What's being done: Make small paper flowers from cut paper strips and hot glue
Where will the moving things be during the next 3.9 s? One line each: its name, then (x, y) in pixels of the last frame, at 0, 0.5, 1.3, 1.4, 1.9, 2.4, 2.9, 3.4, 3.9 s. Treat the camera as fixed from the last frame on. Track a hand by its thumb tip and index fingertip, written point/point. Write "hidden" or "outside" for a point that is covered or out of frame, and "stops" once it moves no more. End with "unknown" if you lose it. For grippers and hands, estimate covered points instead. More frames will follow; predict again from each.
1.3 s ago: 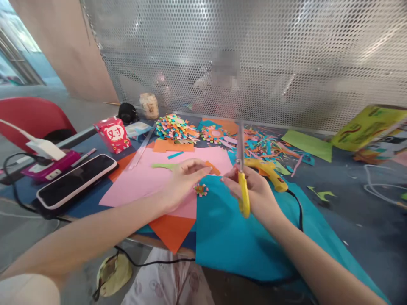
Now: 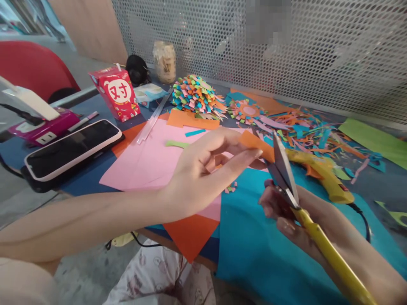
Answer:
orange paper ribbon piece: (257, 146) (256, 147) (256, 146) (255, 145) (252, 144) (247, 126) (260, 140) stops
left hand: (267, 151)/(259, 156) (273, 150)/(256, 160) (270, 150)/(262, 156) (266, 152)/(265, 155) (261, 151)/(254, 158) (251, 129)/(241, 139) (257, 145)/(254, 152) (264, 147)/(254, 154) (261, 147)/(257, 154)
right hand: (260, 215)/(267, 211) (260, 219)/(273, 219) (261, 215)/(265, 211) (260, 213)/(265, 212) (263, 212)/(270, 220) (270, 212)/(274, 217) (269, 215)/(274, 216) (270, 218)/(275, 218) (272, 218)/(276, 220)

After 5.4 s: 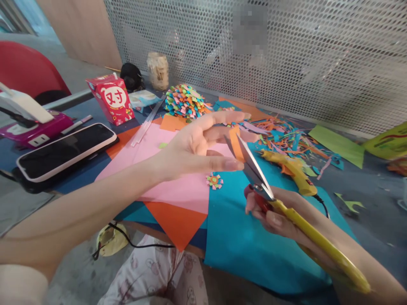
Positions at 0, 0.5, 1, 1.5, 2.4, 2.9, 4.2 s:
yellow and red scissors: (275, 204) (276, 210) (275, 209) (275, 207) (306, 184) (294, 184) (258, 181)
orange paper ribbon piece: (236, 144) (235, 149) (234, 146) (224, 132) (251, 185) (241, 172) (228, 163)
left hand: (248, 168)/(245, 126) (243, 165)/(251, 121) (244, 165)/(248, 124) (238, 145)/(233, 108) (253, 188)/(251, 152) (252, 178)/(242, 154) (232, 163)/(230, 160)
right hand: (254, 216)/(256, 216) (255, 226)/(261, 226) (258, 224)/(263, 226) (256, 222)/(257, 224) (249, 193)/(268, 187) (249, 182)/(259, 179) (282, 166)/(304, 173)

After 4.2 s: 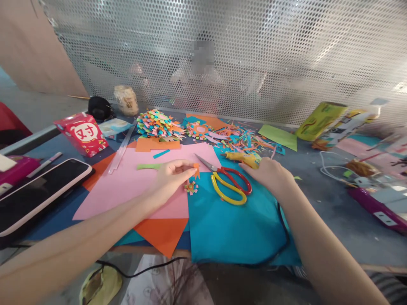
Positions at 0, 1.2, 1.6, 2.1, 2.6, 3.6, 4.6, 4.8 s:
yellow hot glue gun: (247, 159) (246, 150) (246, 151) (250, 150) (248, 151) (248, 148) (252, 164) (252, 164)
orange paper ribbon piece: (196, 170) (194, 169) (194, 169) (193, 168) (195, 169) (193, 166) (208, 171) (218, 165)
left hand: (198, 169)/(198, 167) (195, 166)/(193, 167) (195, 165)/(193, 168) (193, 165)/(192, 167) (195, 165)/(194, 167) (193, 164)/(193, 166) (206, 171)/(197, 158) (195, 182)/(192, 171)
right hand: (241, 163)/(258, 165) (236, 162)/(259, 173) (237, 163)/(246, 162) (238, 162)/(260, 172) (239, 165)/(246, 159) (242, 166)/(249, 151) (207, 174)/(210, 177) (219, 170)/(220, 173)

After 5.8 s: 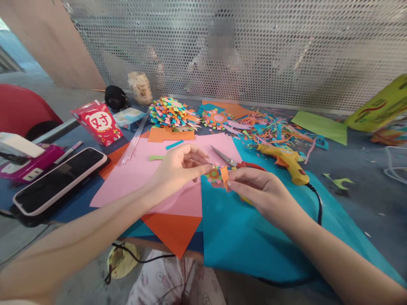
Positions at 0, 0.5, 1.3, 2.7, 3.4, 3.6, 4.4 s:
small multicolored paper flower: (216, 175) (221, 174) (221, 167) (220, 168) (224, 173) stops
orange paper ribbon piece: (225, 176) (228, 174) (225, 185) (223, 184) (224, 190) (225, 189) (228, 189)
left hand: (215, 167)/(205, 160) (220, 175)/(214, 162) (220, 170)/(210, 155) (219, 168)/(212, 157) (224, 175)/(215, 161) stops

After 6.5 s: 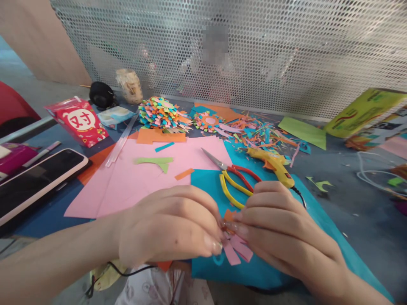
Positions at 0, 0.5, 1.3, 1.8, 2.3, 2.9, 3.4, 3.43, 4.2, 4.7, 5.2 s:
yellow and red scissors: (233, 177) (233, 177) (233, 177) (233, 177) (233, 177) (233, 177) (237, 186) (237, 185) (236, 181) (227, 184) hidden
small multicolored paper flower: (234, 242) (213, 179) (213, 173) (214, 175) (210, 180) (204, 182) stops
orange paper ribbon piece: (229, 219) (214, 196) (215, 190) (218, 192) (218, 192) (216, 187) stops
narrow orange paper strip: (184, 174) (184, 174) (184, 174) (184, 174) (184, 174) (184, 174) hidden hidden hidden hidden (207, 175)
left hand: (200, 239)/(224, 266) (210, 182)/(198, 161) (209, 172)/(198, 161) (212, 174)/(201, 163) (185, 147)/(172, 129) (176, 156)/(179, 140) (183, 169)/(194, 161) (183, 169)/(194, 160) (162, 247)/(186, 232) outside/(161, 286) (210, 166)/(208, 164)
right hand: (253, 234)/(235, 238) (213, 187)/(219, 187) (213, 184)/(210, 184) (212, 183)/(215, 187) (213, 185)/(215, 192) (231, 166)/(230, 171) (235, 185)/(238, 174) (237, 187)/(239, 175) (223, 183)/(225, 167) (218, 187)/(221, 172) (243, 179)/(253, 167)

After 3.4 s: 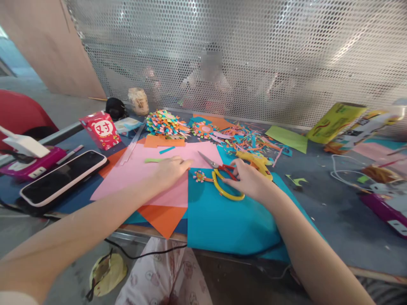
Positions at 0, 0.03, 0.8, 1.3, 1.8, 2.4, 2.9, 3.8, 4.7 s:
yellow and red scissors: (223, 176) (223, 176) (217, 169) (212, 172) (235, 160) (225, 162) (220, 165) (214, 177) (215, 176)
narrow orange paper strip: hidden hidden hidden hidden (197, 162) (197, 164) (190, 153) (185, 142) (189, 147)
left hand: (183, 167)/(191, 161) (183, 167)/(191, 161) (166, 219)/(184, 211) (139, 259)/(165, 247) (200, 157)/(199, 157) (200, 163)/(201, 161) (192, 152)/(189, 152) (186, 144)/(179, 152) (193, 150)/(187, 157)
right hand: (225, 180)/(228, 172) (226, 181)/(228, 172) (214, 177)/(216, 164) (210, 180)/(213, 168) (222, 166)/(232, 160) (214, 168)/(221, 165) (210, 171)/(222, 166) (206, 181)/(213, 176) (206, 180)/(216, 179)

